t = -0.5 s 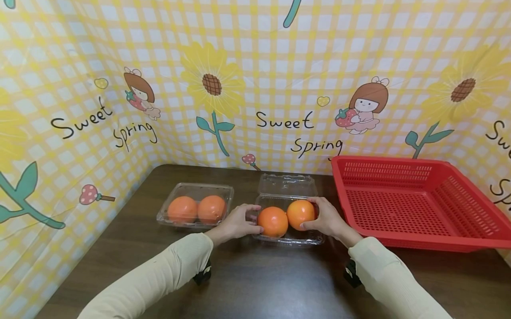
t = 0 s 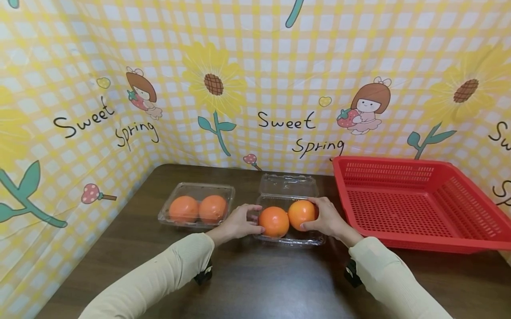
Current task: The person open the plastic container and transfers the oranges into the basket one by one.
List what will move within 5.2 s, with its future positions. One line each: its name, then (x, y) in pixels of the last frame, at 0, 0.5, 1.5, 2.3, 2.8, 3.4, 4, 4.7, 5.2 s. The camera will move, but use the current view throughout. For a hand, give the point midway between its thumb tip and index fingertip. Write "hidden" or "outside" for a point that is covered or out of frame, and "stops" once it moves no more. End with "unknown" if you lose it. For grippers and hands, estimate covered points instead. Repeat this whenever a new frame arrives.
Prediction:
orange: (303, 214) (303, 214) (303, 208) (301, 202) (304, 186) (322, 163) (343, 160) (364, 158) (369, 163)
right hand: (295, 211) (295, 212) (296, 207) (295, 199) (299, 183) (318, 159) (338, 155) (357, 154) (362, 160)

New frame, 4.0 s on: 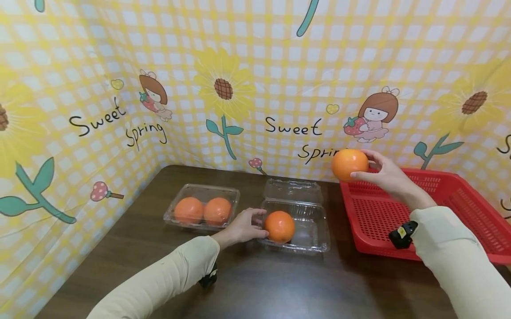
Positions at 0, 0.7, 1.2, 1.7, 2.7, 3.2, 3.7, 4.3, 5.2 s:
orange: (350, 166) (372, 164) (376, 170) (378, 176) (370, 184) (370, 190) (370, 195) (375, 228) (375, 228)
right hand: (344, 161) (364, 161) (369, 167) (370, 173) (364, 181) (364, 188) (363, 193) (362, 188) (356, 172)

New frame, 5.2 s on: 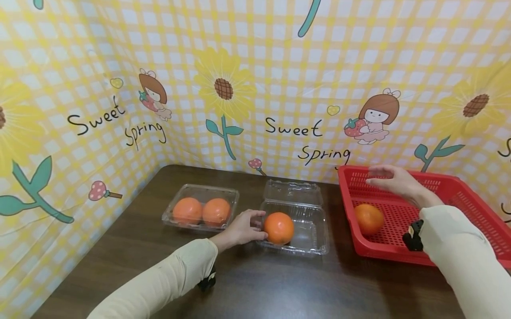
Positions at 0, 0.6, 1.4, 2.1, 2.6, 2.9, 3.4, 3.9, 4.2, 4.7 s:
right hand: (356, 174) (341, 172) (309, 183) (284, 197) (272, 211) (272, 215) (270, 221) stops

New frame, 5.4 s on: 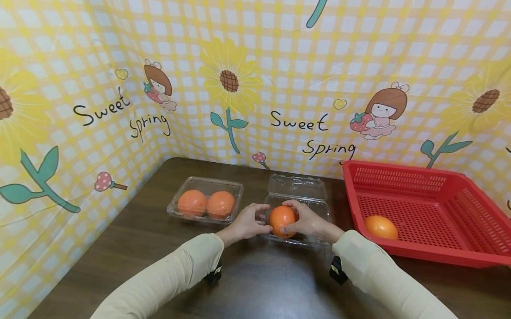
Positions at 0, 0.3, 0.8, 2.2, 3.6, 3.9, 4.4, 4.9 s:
orange: (283, 222) (283, 222) (286, 220) (315, 187) (368, 168) (380, 170) (395, 172) (403, 172)
right hand: (273, 216) (273, 216) (276, 214) (306, 180) (361, 161) (374, 162) (389, 165) (396, 166)

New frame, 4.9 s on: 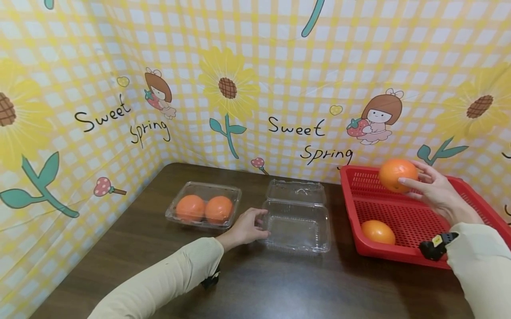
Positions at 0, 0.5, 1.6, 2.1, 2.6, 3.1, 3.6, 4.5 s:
orange: (398, 175) (402, 176) (398, 183) (391, 189) (364, 204) stops
right hand: (392, 170) (397, 170) (391, 176) (385, 182) (391, 185) (389, 182) (379, 176) (359, 178)

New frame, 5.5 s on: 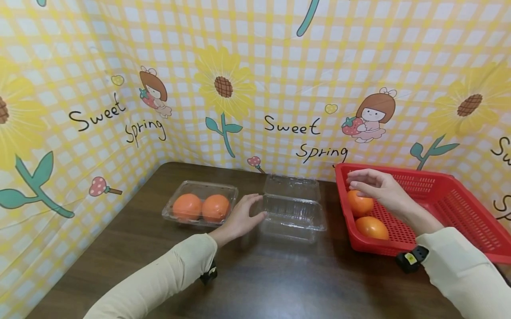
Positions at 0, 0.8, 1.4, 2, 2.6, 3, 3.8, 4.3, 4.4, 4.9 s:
left hand: (256, 203) (243, 192) (225, 198) (199, 204) (180, 206) (175, 208) (172, 210) stops
right hand: (340, 179) (319, 183) (288, 184) (249, 198) (222, 213) (219, 214) (215, 218) stops

